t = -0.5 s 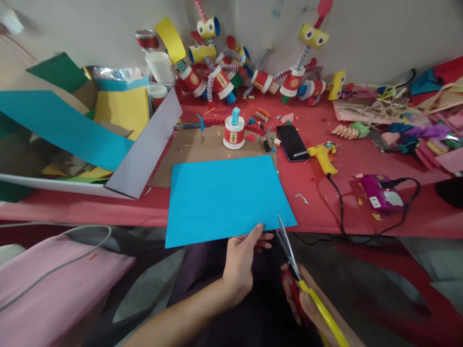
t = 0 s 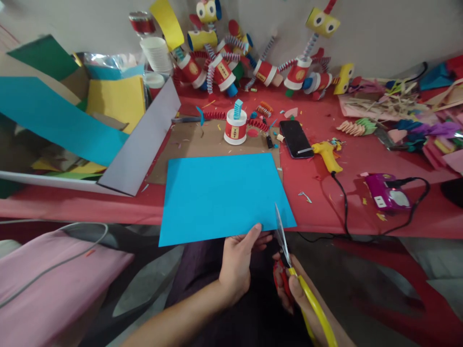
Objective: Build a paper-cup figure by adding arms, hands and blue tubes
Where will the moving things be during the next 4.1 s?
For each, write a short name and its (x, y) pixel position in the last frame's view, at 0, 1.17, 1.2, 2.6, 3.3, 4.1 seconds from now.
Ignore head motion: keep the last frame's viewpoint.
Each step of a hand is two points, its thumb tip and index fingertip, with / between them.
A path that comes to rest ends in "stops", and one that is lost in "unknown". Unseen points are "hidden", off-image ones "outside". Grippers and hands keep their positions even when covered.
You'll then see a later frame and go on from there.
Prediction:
scissors with yellow and red handles: (291, 270) (290, 270) (290, 270) (291, 264) (289, 264) (289, 247)
large blue paper sheet: (224, 197) (223, 197) (223, 197) (224, 211) (220, 214) (213, 216)
left hand: (264, 223)/(267, 230) (263, 224)/(267, 230) (263, 224)/(267, 230) (240, 241)/(238, 240) (239, 243)/(238, 245) (239, 249)/(237, 255)
right hand: (287, 269)/(275, 258) (287, 271)/(274, 263) (287, 271)/(274, 263) (290, 259)/(279, 263) (287, 261)/(270, 258) (285, 243)/(280, 263)

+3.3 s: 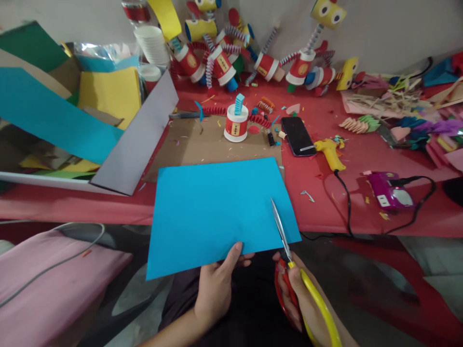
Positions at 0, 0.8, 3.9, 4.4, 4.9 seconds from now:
scissors with yellow and red handles: (292, 265) (293, 247) hidden (252, 228) (280, 227)
large blue paper sheet: (221, 214) (214, 216) hidden (35, 109) (83, 118)
left hand: (240, 244)/(239, 245) (241, 251)/(239, 256) unknown
right hand: (291, 262)/(273, 259) (289, 244)/(283, 264) unknown

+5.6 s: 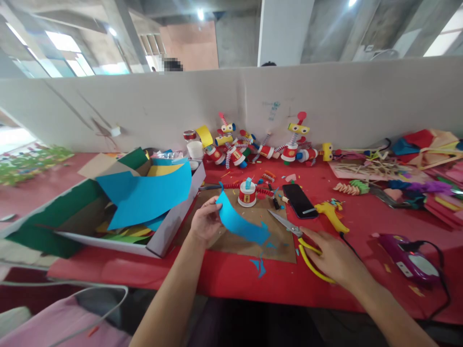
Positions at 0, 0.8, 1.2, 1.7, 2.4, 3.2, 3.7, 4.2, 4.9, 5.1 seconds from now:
scissors with yellow and red handles: (302, 236) (308, 228) stops
blue paper strip: (241, 223) (235, 209) (242, 197) (245, 194) (252, 194) (258, 191) (258, 193) (263, 203) (255, 203) (255, 203)
left hand: (224, 204)/(222, 204) (239, 200)/(238, 201) (237, 195)/(236, 193) (249, 205)/(251, 207) (253, 207)/(254, 207) (257, 213)/(256, 207) (255, 212)/(254, 210) (259, 221)/(260, 222) (251, 221)/(248, 203) (251, 220)/(250, 211)
right hand: (310, 243)/(300, 228) (248, 233)/(245, 236) (255, 216)/(259, 226) (255, 213)/(257, 224) (261, 214)/(257, 215) (260, 211)/(259, 212) (259, 212)/(259, 215) (268, 205)/(265, 200) (265, 218)/(261, 206) (268, 216)/(262, 212)

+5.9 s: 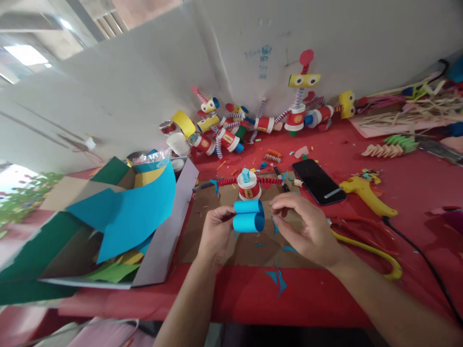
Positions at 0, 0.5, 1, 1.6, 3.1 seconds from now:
right hand: (276, 217)/(272, 211) (268, 237)/(265, 233) (268, 236)/(262, 236) (273, 217)/(263, 215) (268, 222)/(259, 215)

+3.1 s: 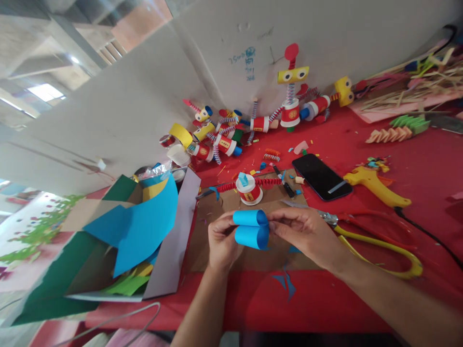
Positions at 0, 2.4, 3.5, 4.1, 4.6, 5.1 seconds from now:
scissors with yellow and red handles: (346, 228) (363, 332) (371, 331) (379, 333) (386, 336) outside
blue paper strip: (251, 229) (251, 236) (252, 237) (254, 238) (242, 235) (263, 247)
left hand: (249, 227)/(246, 221) (252, 242)/(252, 231) (253, 241)/(254, 233) (253, 239)/(253, 233) (238, 236)/(231, 235) (249, 258)/(258, 262)
right hand: (266, 227)/(257, 220) (382, 333)/(350, 291) outside/(357, 294) (408, 345)/(374, 294) (375, 317)/(345, 311) outside/(314, 339)

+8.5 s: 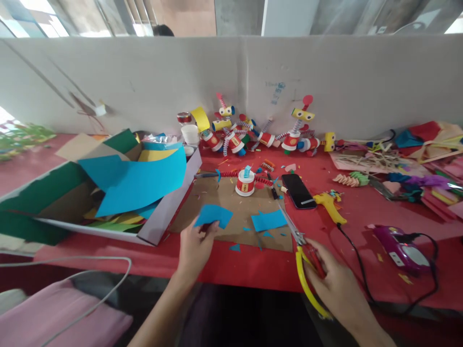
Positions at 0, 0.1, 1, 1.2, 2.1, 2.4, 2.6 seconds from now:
scissors with yellow and red handles: (302, 247) (289, 255) (201, 204) stops
blue paper strip: (213, 216) (202, 212) (201, 221) (240, 207) (254, 210) (256, 215) (250, 216)
left hand: (215, 221)/(216, 224) (206, 213)/(206, 216) (208, 227)/(210, 230) (247, 208)/(242, 219) (258, 205)/(253, 207) (255, 212)/(255, 209) (251, 214)/(250, 208)
right hand: (305, 258)/(304, 240) (293, 264)/(288, 244) (222, 220)/(218, 214) (274, 217)/(280, 205) (309, 206)/(305, 200) (326, 214)/(334, 206) (333, 212)/(341, 203)

